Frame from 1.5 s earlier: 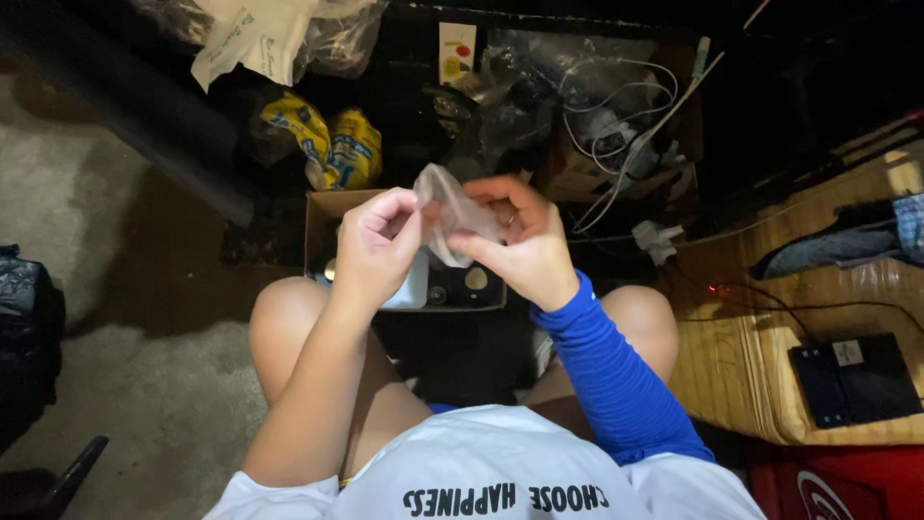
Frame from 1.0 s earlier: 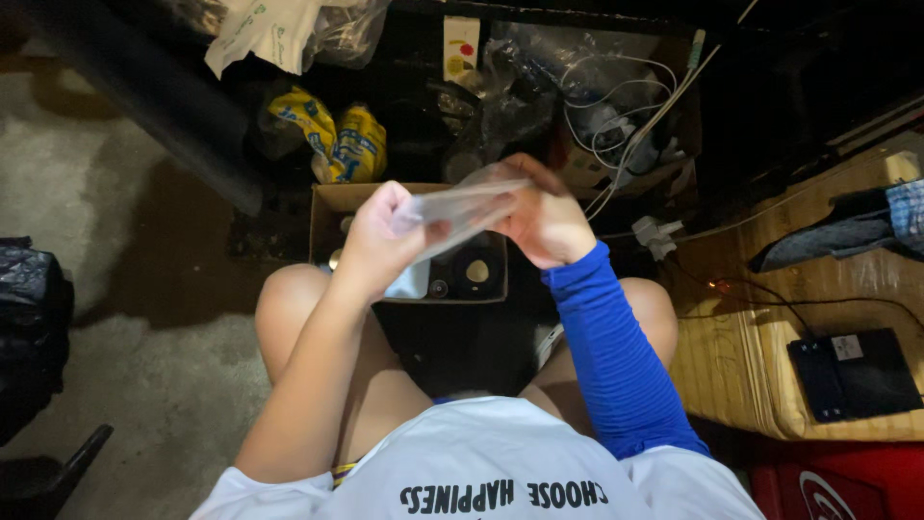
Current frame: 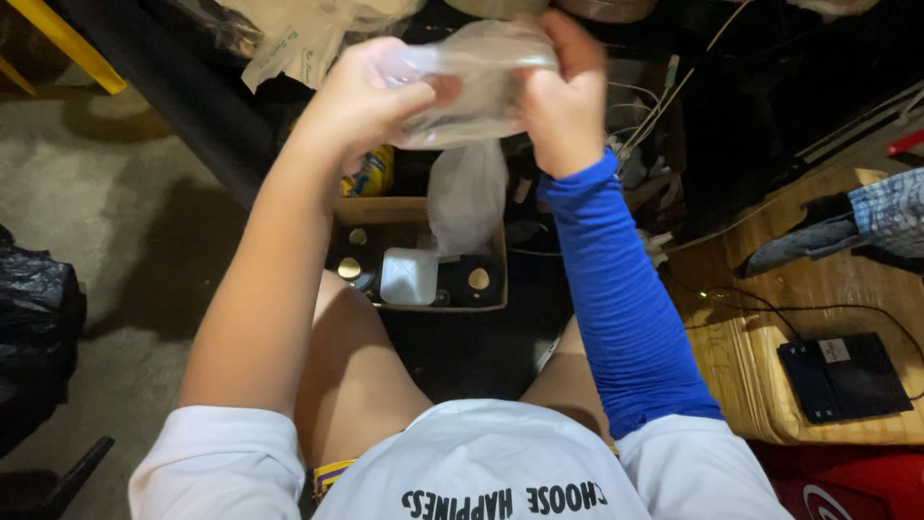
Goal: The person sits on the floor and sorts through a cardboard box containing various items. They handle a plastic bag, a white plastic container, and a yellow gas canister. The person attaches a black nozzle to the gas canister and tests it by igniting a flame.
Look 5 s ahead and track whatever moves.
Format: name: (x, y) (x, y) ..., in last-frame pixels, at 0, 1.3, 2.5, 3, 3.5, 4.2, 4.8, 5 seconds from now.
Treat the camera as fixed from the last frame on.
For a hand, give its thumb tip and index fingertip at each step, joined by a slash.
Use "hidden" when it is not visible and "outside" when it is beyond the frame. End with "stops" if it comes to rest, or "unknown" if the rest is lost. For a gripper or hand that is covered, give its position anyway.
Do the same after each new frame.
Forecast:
translucent white plastic bag: (468, 130) (502, 140) (370, 200) (356, 235) (350, 254) stops
clear crinkly plastic sleeve: (493, 108) (493, 108) (493, 108) (493, 108) (486, 100) (665, 300) (595, 275) (595, 268)
stack of clear plastic cups: (468, 140) (468, 140) (468, 140) (468, 140) (468, 141) (496, 227) (490, 152) (503, 155)
left hand: (441, 82)/(437, 72) (450, 101)/(457, 117) (336, 170)/(344, 172) (324, 208)/(315, 202) (387, 281)/(388, 248) (449, 223)/(484, 219) (415, 148)/(438, 146) (426, 151)/(425, 165)
right hand: (530, 49)/(530, 23) (552, 77)/(532, 63) (407, 178)/(407, 162) (489, 140)/(506, 104) (504, 109)/(504, 106) (743, 356)/(688, 340) (600, 333)/(565, 296) (612, 295)/(561, 255)

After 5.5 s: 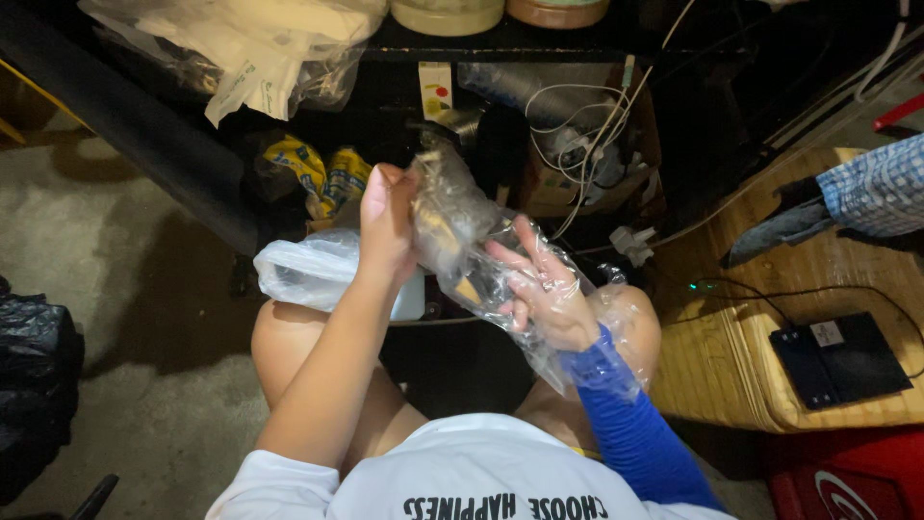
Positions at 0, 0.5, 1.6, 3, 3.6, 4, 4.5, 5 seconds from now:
clear crinkly plastic sleeve: (513, 267) (532, 266) (518, 261) stops
stack of clear plastic cups: (448, 205) (485, 236) (471, 234) (479, 236) (488, 252) (494, 253) (491, 250) (496, 256)
left hand: (411, 170)/(406, 185) (446, 205)/(485, 205) (446, 223)/(448, 214) (444, 230)/(434, 211) (468, 251)/(456, 227) (462, 240)/(446, 230) (480, 247)/(453, 228) (469, 250)/(458, 231)
right hand: (526, 275)/(518, 226) (533, 262)/(538, 231) (509, 265)/(507, 238) (527, 259)/(512, 235) (543, 264)/(516, 242) (541, 275)/(512, 238) (533, 258)/(503, 240) (549, 251)/(500, 242)

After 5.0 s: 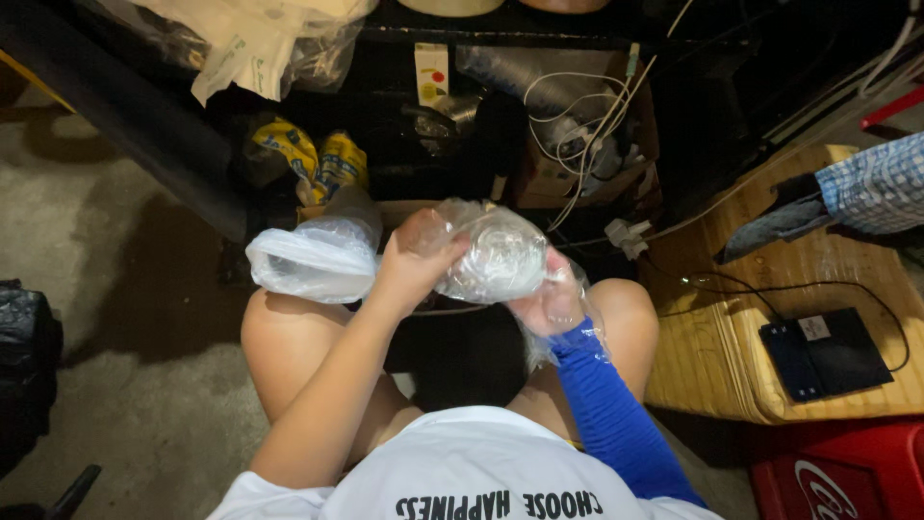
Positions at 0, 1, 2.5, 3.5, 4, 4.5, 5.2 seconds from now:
translucent white plastic bag: (316, 259) (316, 259) (300, 286) (281, 241) (280, 232) (292, 269) (335, 262)
clear crinkly plastic sleeve: (517, 263) (515, 264) (361, 159) stops
stack of clear plastic cups: (497, 256) (514, 271) (312, 256) (291, 240) (274, 221) (281, 268) hidden
left hand: (464, 246)/(453, 226) (452, 243)/(446, 229) (298, 239)/(299, 234) (272, 227)/(274, 210) (245, 191)/(266, 190) (258, 240)/(277, 239) (314, 254)/(317, 223)
right hand: (545, 248)/(495, 238) (545, 278)/(523, 249) (328, 266)/(322, 217) (296, 255)/(282, 185) (273, 231)/(288, 178) (306, 249)/(306, 223) (308, 291)/(319, 282)

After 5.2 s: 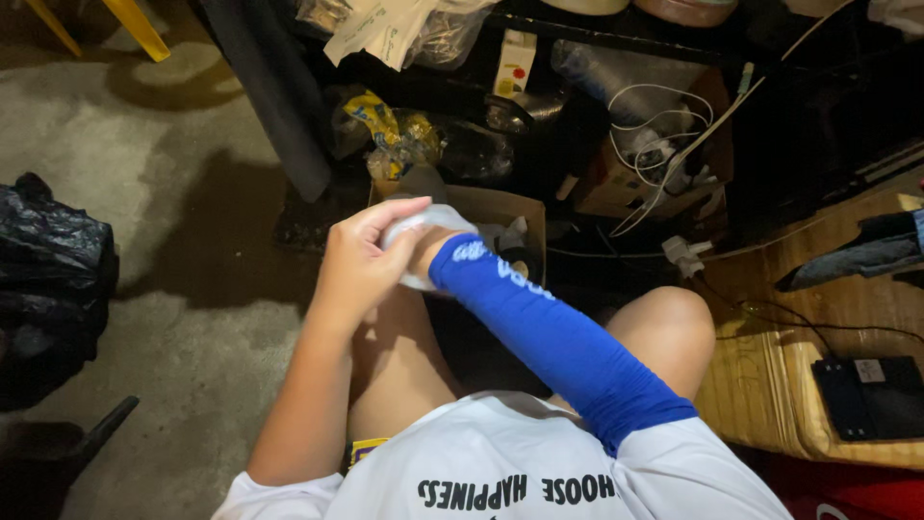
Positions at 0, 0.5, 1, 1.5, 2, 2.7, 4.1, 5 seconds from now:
translucent white plastic bag: (423, 238) (437, 219) (433, 222) (424, 207) (387, 201) (484, 106) (520, 261) (500, 267)
stack of clear plastic cups: hidden hidden hidden hidden (388, 201) (488, 184) (469, 336) (543, 281)
left hand: (419, 226)/(426, 198) (432, 194)/(439, 172) (433, 186)/(443, 168) (411, 177)/(421, 158) (353, 159)/(357, 141) (454, 197)/(362, 34) (523, 279)/(513, 286) (569, 291)/(558, 281)
right hand: (388, 261)/(397, 255) (401, 222)/(406, 219) (408, 216)/(410, 214) (403, 211)/(405, 208) (442, 240)/(426, 208) (538, 61)/(520, 29) (705, 218)/(732, 150) (467, 305)/(466, 297)

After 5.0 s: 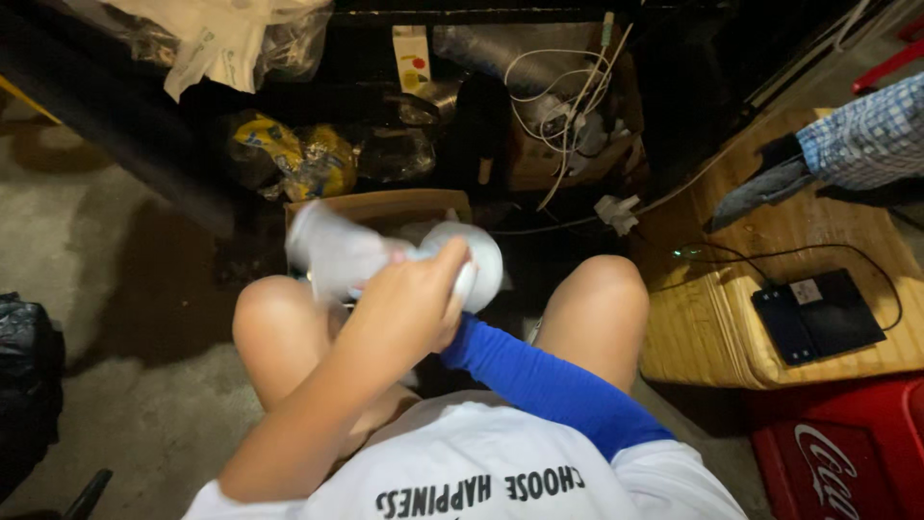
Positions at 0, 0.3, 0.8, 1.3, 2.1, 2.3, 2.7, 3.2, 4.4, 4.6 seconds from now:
translucent white plastic bag: (419, 263) (418, 254) (421, 283) (434, 248) (416, 258) (409, 261) (406, 238) (438, 295) (251, 126) (246, 152)
stack of clear plastic cups: (465, 267) (451, 300) (426, 300) (433, 266) (419, 275) (414, 287) (413, 270) (445, 330) (249, 117) (240, 142)
white square plastic container: (362, 269) (362, 269) (362, 269) (362, 269) (362, 269) (362, 269) (362, 269) (362, 269) (362, 269) (379, 256)
left hand: (469, 277)/(458, 269) (423, 324)/(430, 314) (418, 247)/(420, 247) (454, 214)/(454, 198) (441, 235)/(439, 214) (446, 227)/(450, 224) (440, 204)/(450, 206) (502, 288)/(498, 269) (313, 167)/(298, 160) (393, 303)/(385, 249)
right hand: (408, 305)/(405, 297) (463, 434)/(451, 424) (474, 243)/(464, 214) (470, 224)/(476, 215) (460, 230)/(461, 213) (456, 210)/(455, 196) (453, 225)/(462, 217) (512, 259)/(525, 277) (518, 300)/(504, 289) (504, 302)/(491, 286)

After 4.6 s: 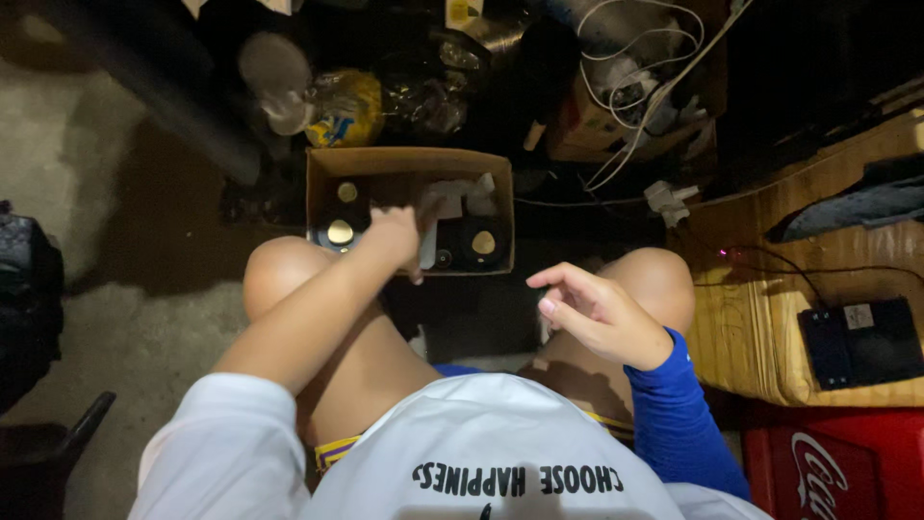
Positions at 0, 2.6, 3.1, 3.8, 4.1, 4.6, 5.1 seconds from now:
dark bottle with gold cap: (482, 244) (482, 244) (482, 244) (482, 244) (474, 236) (497, 217) (582, 212)
left hand: (413, 280)/(411, 219) (611, 326)/(575, 195) (584, 299)/(545, 178) (312, 127)/(320, 137) (366, 162)/(350, 186) (375, 177)/(366, 177) (371, 170)/(363, 171)

